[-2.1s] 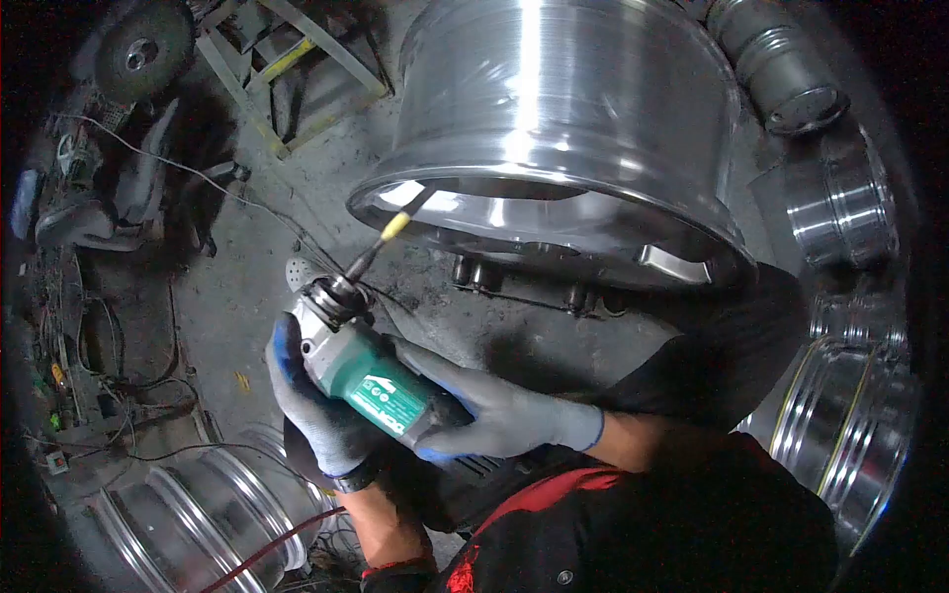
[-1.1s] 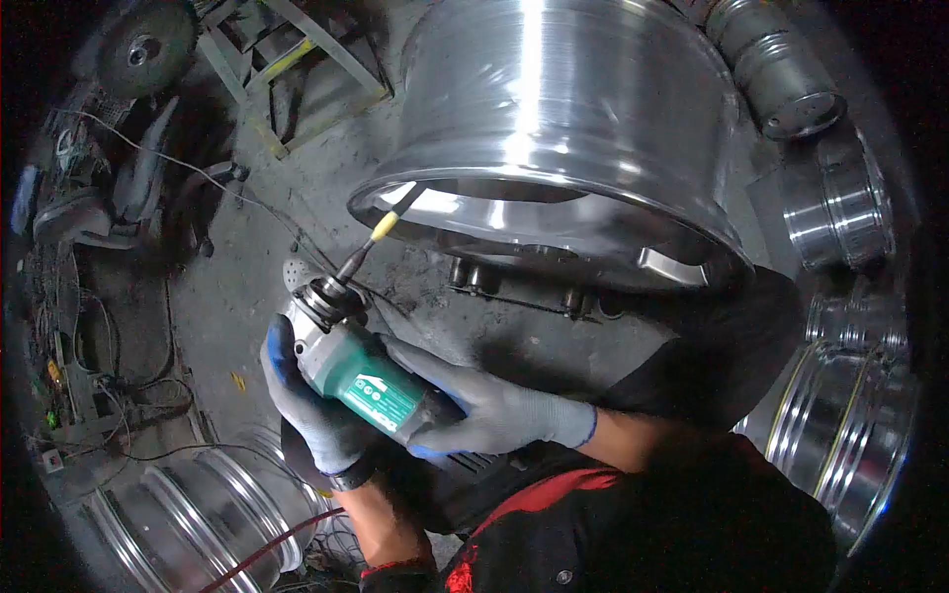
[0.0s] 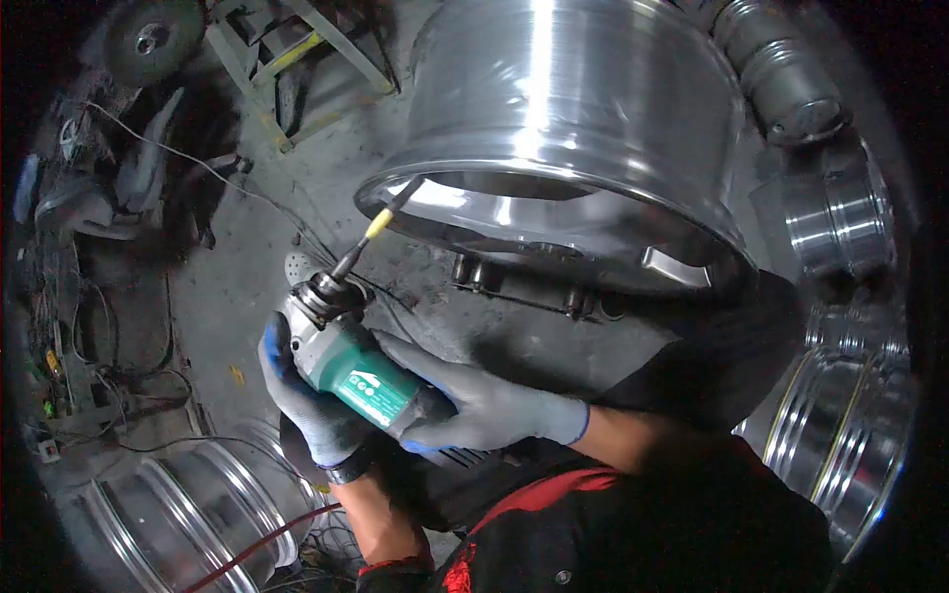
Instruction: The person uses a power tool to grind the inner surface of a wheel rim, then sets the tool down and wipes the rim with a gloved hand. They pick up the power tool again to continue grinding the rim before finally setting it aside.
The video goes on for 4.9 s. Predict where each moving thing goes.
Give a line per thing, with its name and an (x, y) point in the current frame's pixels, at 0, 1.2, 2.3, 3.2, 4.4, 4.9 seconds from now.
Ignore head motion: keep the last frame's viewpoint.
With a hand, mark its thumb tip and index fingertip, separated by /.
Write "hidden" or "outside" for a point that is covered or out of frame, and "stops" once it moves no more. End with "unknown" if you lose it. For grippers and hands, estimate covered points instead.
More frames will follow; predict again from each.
green angle grinder with sanding bit: (353, 372) (359, 370) (370, 376) (382, 375) (466, 381) (494, 385)
left hand: (263, 320)/(304, 284) (268, 321)/(310, 287) (284, 335)/(320, 299) (304, 334)/(335, 303) (374, 359)/(413, 321) (408, 360)/(444, 330)
right hand: (412, 443)/(384, 335) (419, 438)/(397, 336) (422, 446)/(395, 343) (440, 442)/(412, 339) (535, 431)/(483, 339) (566, 429)/(508, 345)

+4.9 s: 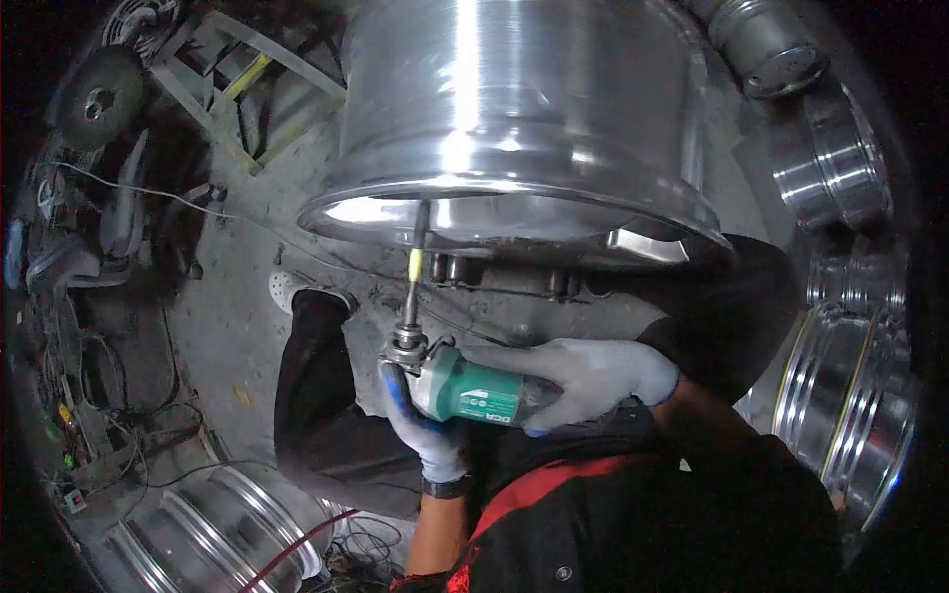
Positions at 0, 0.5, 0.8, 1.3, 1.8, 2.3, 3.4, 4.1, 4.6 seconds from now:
green angle grinder with sanding bit: (463, 390) (419, 389) (414, 390) (460, 383) (394, 380) (458, 387) (425, 389) (400, 388) (398, 391)
left hand: (377, 374)/(410, 340) (336, 377)/(361, 338) (332, 378)/(356, 340) (388, 365)/(416, 331) (318, 366)/(338, 328) (390, 365)/(404, 337) (348, 366)/(374, 334) (321, 360)/(342, 324) (319, 361)/(340, 324)
right hand: (538, 429)/(472, 348) (496, 423)/(430, 352) (494, 424)/(423, 352) (519, 424)/(468, 340) (453, 412)/(383, 332) (521, 428)/(466, 340) (488, 432)/(436, 345) (464, 432)/(410, 342) (461, 436)/(407, 349)

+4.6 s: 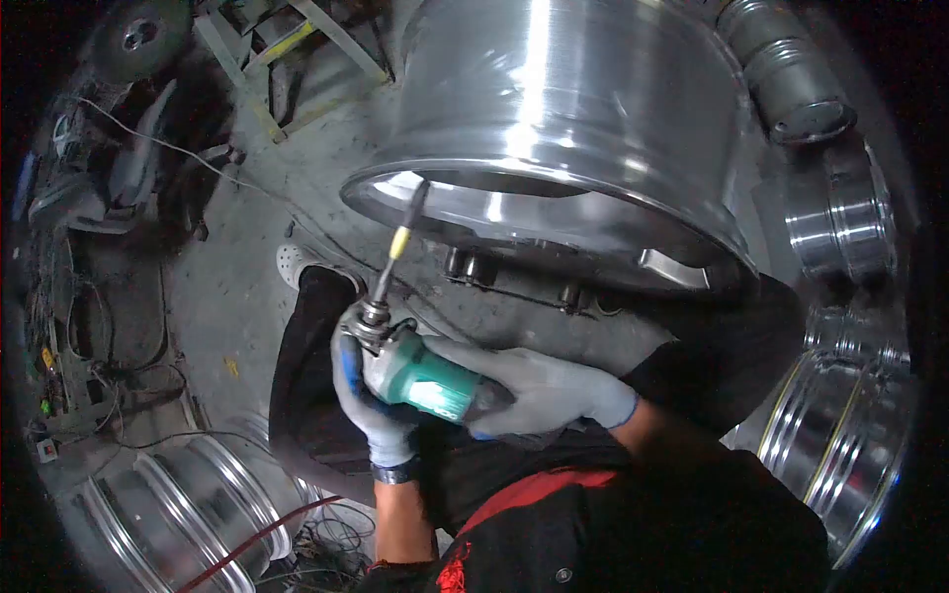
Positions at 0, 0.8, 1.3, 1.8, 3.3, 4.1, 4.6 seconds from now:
green angle grinder with sanding bit: (418, 380) (401, 376) (473, 386) (432, 381) (453, 378) (483, 375) (487, 380)
left hand: (338, 338)/(363, 304) (313, 346)/(345, 310) (400, 349)/(406, 324) (340, 347)/(365, 318) (362, 344)/(388, 318) (407, 341)/(412, 318) (396, 344)/(417, 323)
right hand: (479, 432)/(432, 338) (471, 420)/(413, 330) (523, 434)/(486, 342) (490, 423)/(445, 335) (511, 423)/(466, 334) (541, 415)/(498, 330) (547, 419)/(500, 336)

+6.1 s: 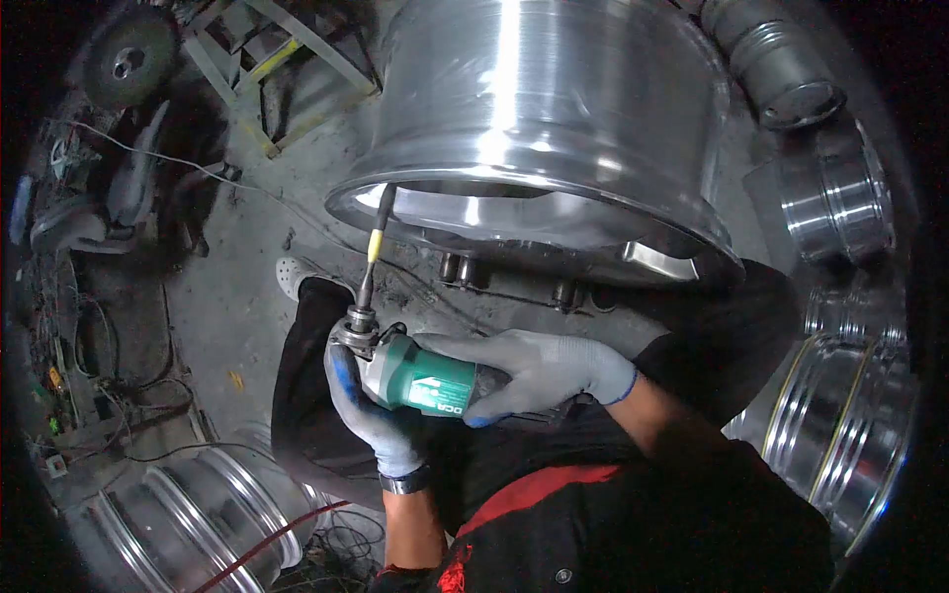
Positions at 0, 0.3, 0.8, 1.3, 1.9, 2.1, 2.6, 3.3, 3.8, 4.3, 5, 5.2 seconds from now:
green angle grinder with sanding bit: (415, 378) (461, 379) (455, 379) (411, 374) (438, 383) (420, 380) (412, 379) (429, 380) (458, 381) (449, 381) (481, 382) (489, 382)
left hand: (324, 353)/(351, 322) (377, 348)/(403, 324) (387, 348)/(395, 322) (325, 350)/(354, 318) (349, 354)/(377, 323) (333, 354)/(361, 321) (326, 354)/(354, 324) (339, 348)/(368, 319) (371, 349)/(389, 323) (364, 349)/(389, 325) (397, 352)/(428, 329) (402, 352)/(429, 330)
right hand: (471, 413)/(422, 330) (515, 426)/(475, 340) (508, 423)/(462, 332) (468, 412)/(420, 329) (493, 426)/(449, 341) (477, 419)/(427, 339) (473, 422)/(422, 337) (484, 420)/(440, 336) (511, 430)/(469, 340) (505, 430)/(462, 344) (537, 428)/(497, 344) (540, 422)/(499, 337)

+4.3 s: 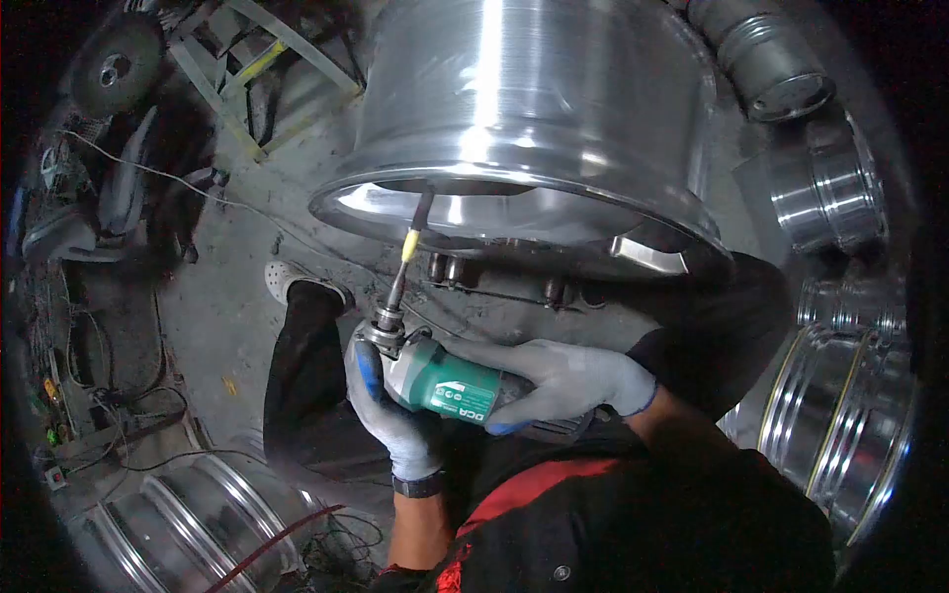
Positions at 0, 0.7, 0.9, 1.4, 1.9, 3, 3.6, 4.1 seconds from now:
green angle grinder with sanding bit: (439, 381) (471, 381) (478, 382) (463, 380) (436, 382) (417, 382) (457, 377) (415, 378)
left hand: (353, 352)/(378, 327) (386, 354)/(416, 329) (392, 354)/(418, 330) (378, 356)/(418, 326) (350, 361)/(381, 325) (336, 359)/(366, 325) (366, 350)/(398, 321) (325, 359)/(357, 324)
right hand: (496, 429)/(451, 344) (528, 426)/(485, 343) (531, 420)/(488, 336) (519, 417)/(476, 337) (499, 420)/(449, 342) (482, 419)/(430, 338) (514, 415)/(467, 329) (483, 416)/(426, 336)

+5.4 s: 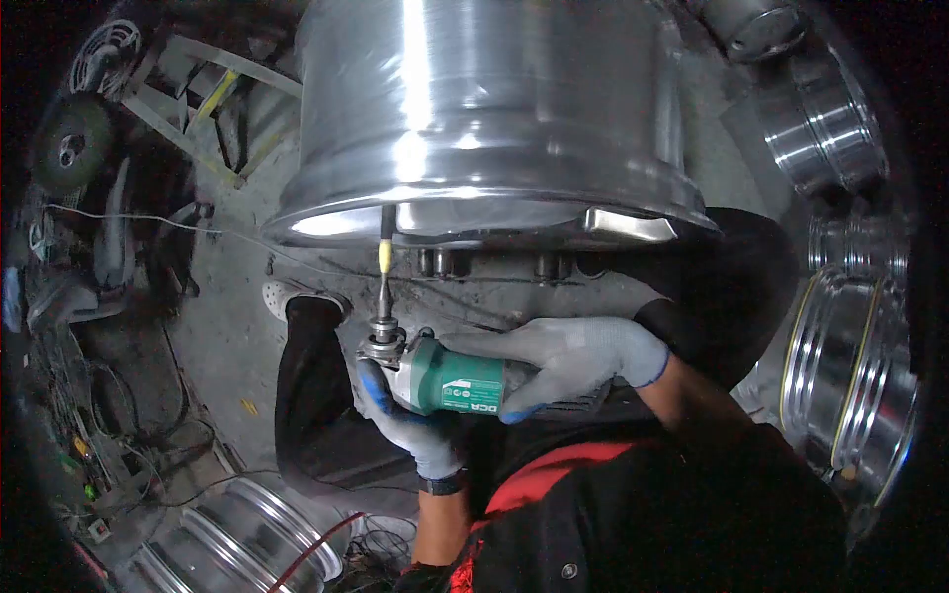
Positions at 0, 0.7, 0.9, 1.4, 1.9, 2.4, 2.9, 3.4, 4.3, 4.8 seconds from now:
green angle grinder with sanding bit: (442, 380) (440, 381) (429, 383) (435, 380) (408, 386) (420, 386) (464, 375) (394, 383) (376, 386) (375, 394)
left hand: (355, 371)/(386, 332) (345, 370)/(376, 333) (339, 368)/(370, 335) (343, 364)/(368, 329) (321, 372)/(346, 335) (332, 373)/(363, 339) (378, 358)/(404, 330) (307, 375)/(329, 335) (296, 376)/(311, 334) (310, 366)/(311, 340)
right hand: (507, 414)/(449, 338) (505, 415)/(450, 337) (496, 417)/(439, 341) (490, 413)/(438, 335) (468, 413)/(407, 336) (481, 417)/(418, 338) (521, 414)/(467, 333) (451, 410)/(386, 336) (431, 426)/(377, 341) (431, 437)/(380, 347)

